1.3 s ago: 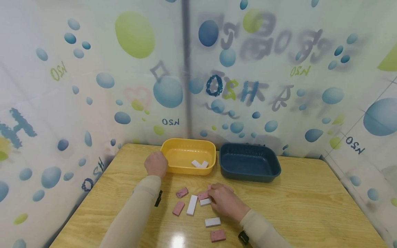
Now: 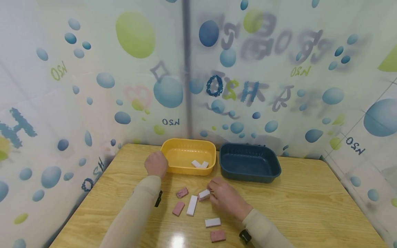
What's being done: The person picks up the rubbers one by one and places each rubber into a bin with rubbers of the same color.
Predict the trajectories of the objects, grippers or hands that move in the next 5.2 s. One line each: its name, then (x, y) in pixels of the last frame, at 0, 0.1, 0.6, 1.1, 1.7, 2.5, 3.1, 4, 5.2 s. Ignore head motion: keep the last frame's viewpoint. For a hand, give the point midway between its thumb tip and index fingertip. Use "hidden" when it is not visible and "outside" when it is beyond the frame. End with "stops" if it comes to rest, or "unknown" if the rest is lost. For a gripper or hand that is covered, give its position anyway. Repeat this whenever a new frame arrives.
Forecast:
small white eraser: (204, 194) (205, 191) (206, 180) (207, 173) (208, 166) (207, 164) (208, 164) hidden hidden
right hand: (206, 193) (205, 191) (206, 183) (209, 175) (209, 169) (207, 165) (205, 163) (205, 170) (193, 190)

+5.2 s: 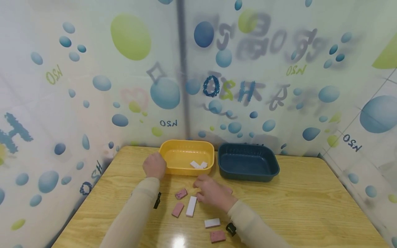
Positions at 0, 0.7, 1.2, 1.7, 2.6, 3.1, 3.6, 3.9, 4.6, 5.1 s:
long white eraser: (191, 206) (191, 206) (191, 206) (191, 206) (192, 207) (192, 206) (193, 202) (195, 197) (197, 188) (199, 180)
right hand: (192, 191) (189, 198) (189, 199) (191, 200) (192, 200) (194, 200) (195, 197) (195, 194) (199, 184) (202, 176)

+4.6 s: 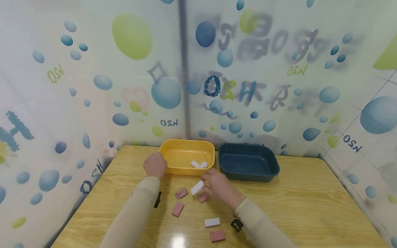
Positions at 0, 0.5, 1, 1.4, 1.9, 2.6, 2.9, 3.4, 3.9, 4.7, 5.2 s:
long white eraser: (198, 187) (200, 179) (202, 171) (206, 164) (207, 163) (206, 164) (205, 164) (202, 163) (200, 166) hidden hidden
right hand: (200, 183) (203, 176) (205, 170) (208, 164) (209, 163) (208, 164) (205, 164) (199, 163) (196, 168) (204, 173) (209, 177)

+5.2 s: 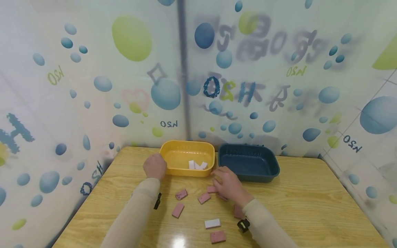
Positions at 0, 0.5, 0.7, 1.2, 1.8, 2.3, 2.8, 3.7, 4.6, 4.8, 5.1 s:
right hand: (209, 178) (211, 180) (212, 180) (214, 183) (214, 188) (214, 191) (215, 194) (216, 205) (217, 221) stops

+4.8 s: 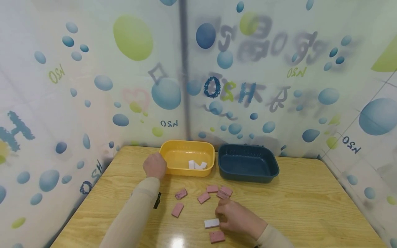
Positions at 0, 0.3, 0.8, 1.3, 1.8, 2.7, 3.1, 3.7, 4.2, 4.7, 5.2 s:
white eraser: (212, 223) (212, 223) (212, 223) (211, 221) (210, 207) (209, 182) (209, 175) (209, 168) (209, 165) stops
right hand: (217, 223) (217, 223) (216, 223) (216, 222) (214, 210) (213, 185) (212, 177) (211, 172) (212, 169) (211, 168) (210, 162)

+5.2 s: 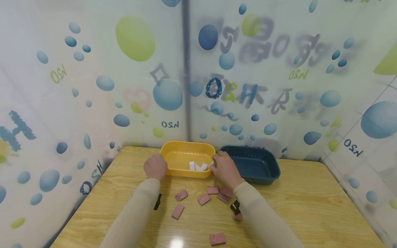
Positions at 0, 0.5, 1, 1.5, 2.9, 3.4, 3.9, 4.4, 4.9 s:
right hand: (210, 164) (209, 162) (208, 162) (210, 163) (237, 167) (260, 165) (277, 169) (275, 174) (276, 175)

